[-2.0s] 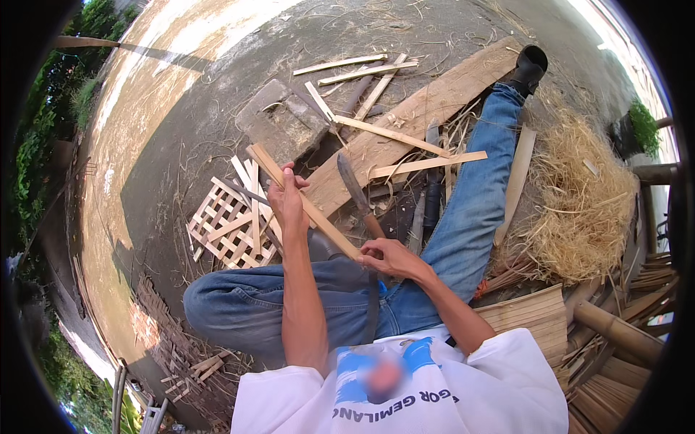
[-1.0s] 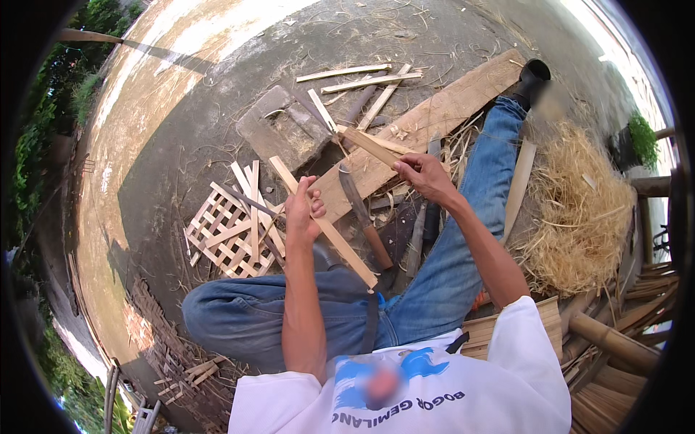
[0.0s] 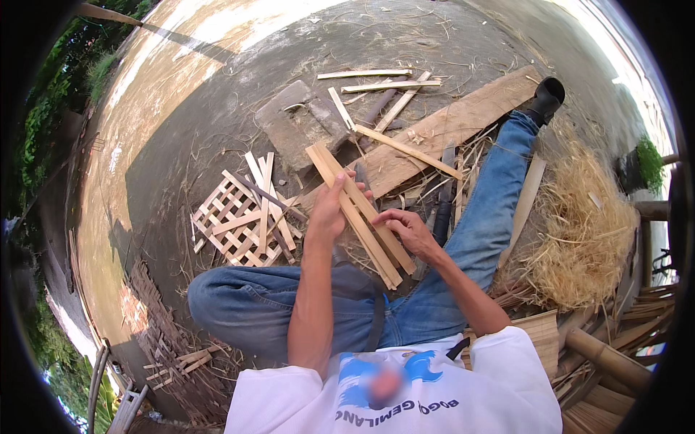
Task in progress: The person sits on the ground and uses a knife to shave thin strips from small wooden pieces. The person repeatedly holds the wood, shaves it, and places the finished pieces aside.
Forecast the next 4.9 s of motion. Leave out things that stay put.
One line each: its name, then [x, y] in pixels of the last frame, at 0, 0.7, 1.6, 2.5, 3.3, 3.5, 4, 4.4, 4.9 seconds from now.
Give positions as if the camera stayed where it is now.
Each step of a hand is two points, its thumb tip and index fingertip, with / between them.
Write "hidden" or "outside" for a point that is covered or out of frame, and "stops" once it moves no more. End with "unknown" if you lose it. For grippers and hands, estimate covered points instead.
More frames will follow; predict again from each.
knife with brown wooden handle: [362, 179] [362, 179] hidden [368, 195] [390, 205] [344, 212] [353, 210] [370, 210] [361, 211]
flat bamboo strip: [352, 218] [331, 196] [473, 288] [473, 288] hidden hidden hidden hidden hidden
flat bamboo strip: [367, 208] [403, 194] [379, 163] [297, 166] [331, 164] [315, 175] stops
left hand: [339, 174]/[353, 175] [291, 160]/[300, 161] [358, 168]/[362, 162] [270, 157]/[271, 150] [311, 172]/[309, 169] [302, 170]/[305, 167] [293, 172]/[297, 166] stops
right hand: [381, 226]/[375, 223] [401, 205]/[402, 200] [365, 163]/[364, 165] [361, 224]/[365, 202] [391, 209]/[384, 227] [351, 222]/[354, 235] [358, 222]/[366, 236] [367, 221]/[374, 235] [369, 224]/[375, 234]

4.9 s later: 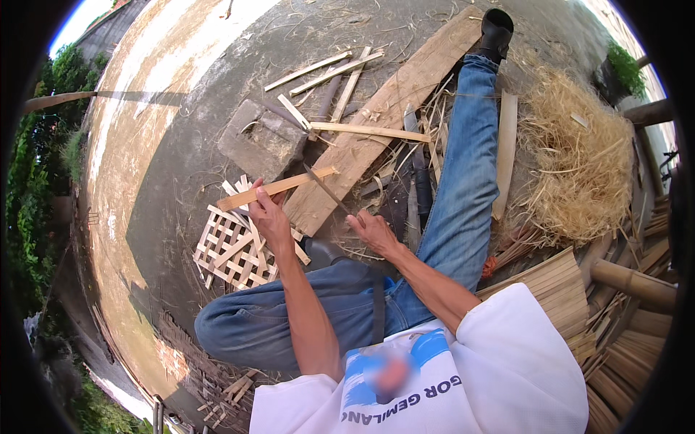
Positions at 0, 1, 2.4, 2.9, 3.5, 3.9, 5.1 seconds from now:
knife with brown wooden handle: [341, 204] [365, 197] [341, 200] [340, 195] [354, 192] [356, 197] [340, 175]
right hand: [352, 213]/[363, 221] [368, 200]/[365, 220] [351, 208]/[363, 222] [341, 205]/[357, 220] [356, 200]/[368, 217] [359, 205]/[368, 220] [325, 187]/[342, 188]

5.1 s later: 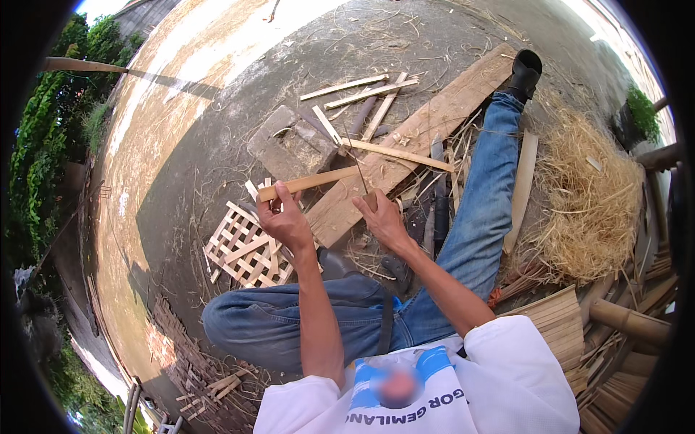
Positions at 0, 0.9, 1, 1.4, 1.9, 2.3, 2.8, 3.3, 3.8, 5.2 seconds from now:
knife with brown wooden handle: [367, 192] [355, 214] [363, 212] [369, 210] [336, 216] [371, 206] [371, 207] [375, 208] [343, 213] [350, 216]
left hand: [280, 183]/[282, 185] [272, 189]/[272, 181] [272, 188]/[272, 180] [270, 184]/[266, 174] [270, 185]/[276, 182] [270, 185]/[277, 181] [271, 186]/[271, 176] [286, 182]/[275, 174] [279, 184]/[280, 183] [274, 190]/[276, 187]
right hand: [352, 202]/[367, 205] [363, 224]/[373, 235] [367, 223]/[376, 234] [370, 218]/[379, 235] [348, 224]/[363, 236] [366, 218]/[377, 232] [372, 217]/[381, 232] [377, 216]/[385, 232] [348, 226]/[361, 237] [351, 231]/[363, 239]

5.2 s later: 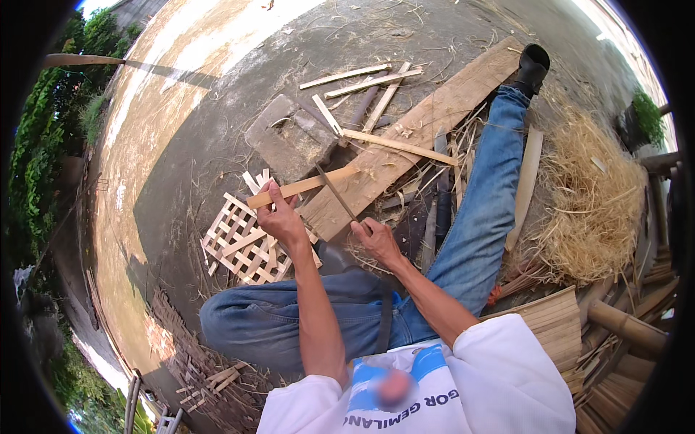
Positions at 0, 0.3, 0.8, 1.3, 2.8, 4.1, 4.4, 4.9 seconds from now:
knife with brown wooden handle: [349, 210] [359, 208] [358, 206] [364, 211] [382, 191] [434, 152] [422, 165] [417, 147]
flat bamboo strip: [303, 186] [304, 187] [302, 182] [305, 175] [300, 178] [367, 237] [251, 180] [310, 223]
left hand: [269, 186]/[272, 183] [271, 183]/[273, 181] [272, 183]/[272, 181] [284, 180]/[273, 171] [318, 169]/[317, 161] [378, 216]/[382, 201] [289, 175]/[271, 174] [331, 203]/[321, 200]
right hand: [350, 226]/[362, 234] [358, 222]/[372, 232] [365, 219]/[377, 231] [361, 228]/[376, 230] [378, 210]/[386, 211] [431, 170]/[438, 175] [418, 184]/[425, 190] [424, 162]/[428, 152]

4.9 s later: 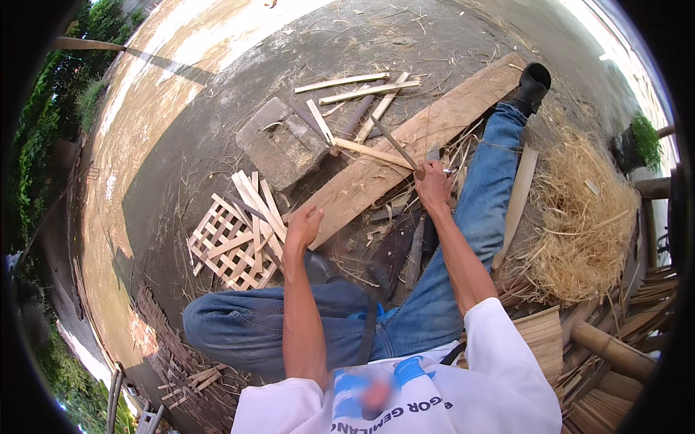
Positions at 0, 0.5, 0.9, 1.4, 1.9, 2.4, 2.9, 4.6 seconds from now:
knife with brown wooden handle: [409, 159] [404, 181] [390, 184] [370, 217] [314, 230] [346, 225] [356, 220] [366, 229]
flat bamboo strip: [389, 157] [391, 168] [376, 182] [315, 206] [306, 188] stops
left hand: [319, 211]/[309, 206] [342, 200]/[343, 201] [351, 211]/[354, 222] [268, 191]/[269, 210] [263, 184]/[270, 194] [257, 186]/[268, 193] [256, 185]/[269, 190] [258, 187]/[268, 184]
right hand: [416, 175]/[420, 165] [386, 186]/[387, 187] [373, 181]/[364, 186] [365, 233]/[373, 242] [323, 248]/[330, 253] [342, 242]/[347, 248] [350, 240]/[357, 245] [368, 233]/[360, 251]

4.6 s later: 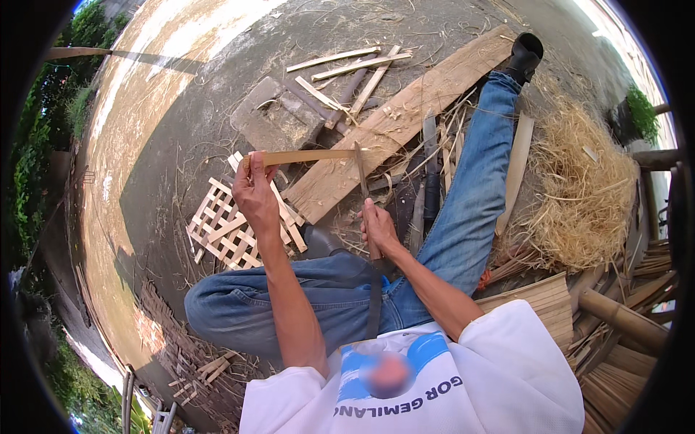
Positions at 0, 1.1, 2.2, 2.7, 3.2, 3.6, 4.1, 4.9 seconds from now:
knife with brown wooden handle: [366, 196] [363, 191] [328, 113] [326, 125] [345, 197] [314, 199] [343, 182] [332, 185]
flat bamboo strip: [303, 156] [296, 154] [348, 138] [315, 147] [299, 150] [298, 153] [293, 151] [287, 147]
left hand: [254, 155]/[264, 153] [245, 154]/[249, 144] [329, 124]/[311, 93] [280, 131]/[278, 129] [254, 159]/[259, 171] [249, 162]/[258, 177] [241, 160]/[252, 176] [233, 155]/[243, 168]
right hand: [368, 199]/[361, 219] [363, 205]/[369, 220] [359, 148]/[371, 138] [343, 154]/[356, 142] [346, 213]/[354, 227] [317, 217]/[327, 222] [347, 194]/[359, 205] [342, 199]/[359, 204]

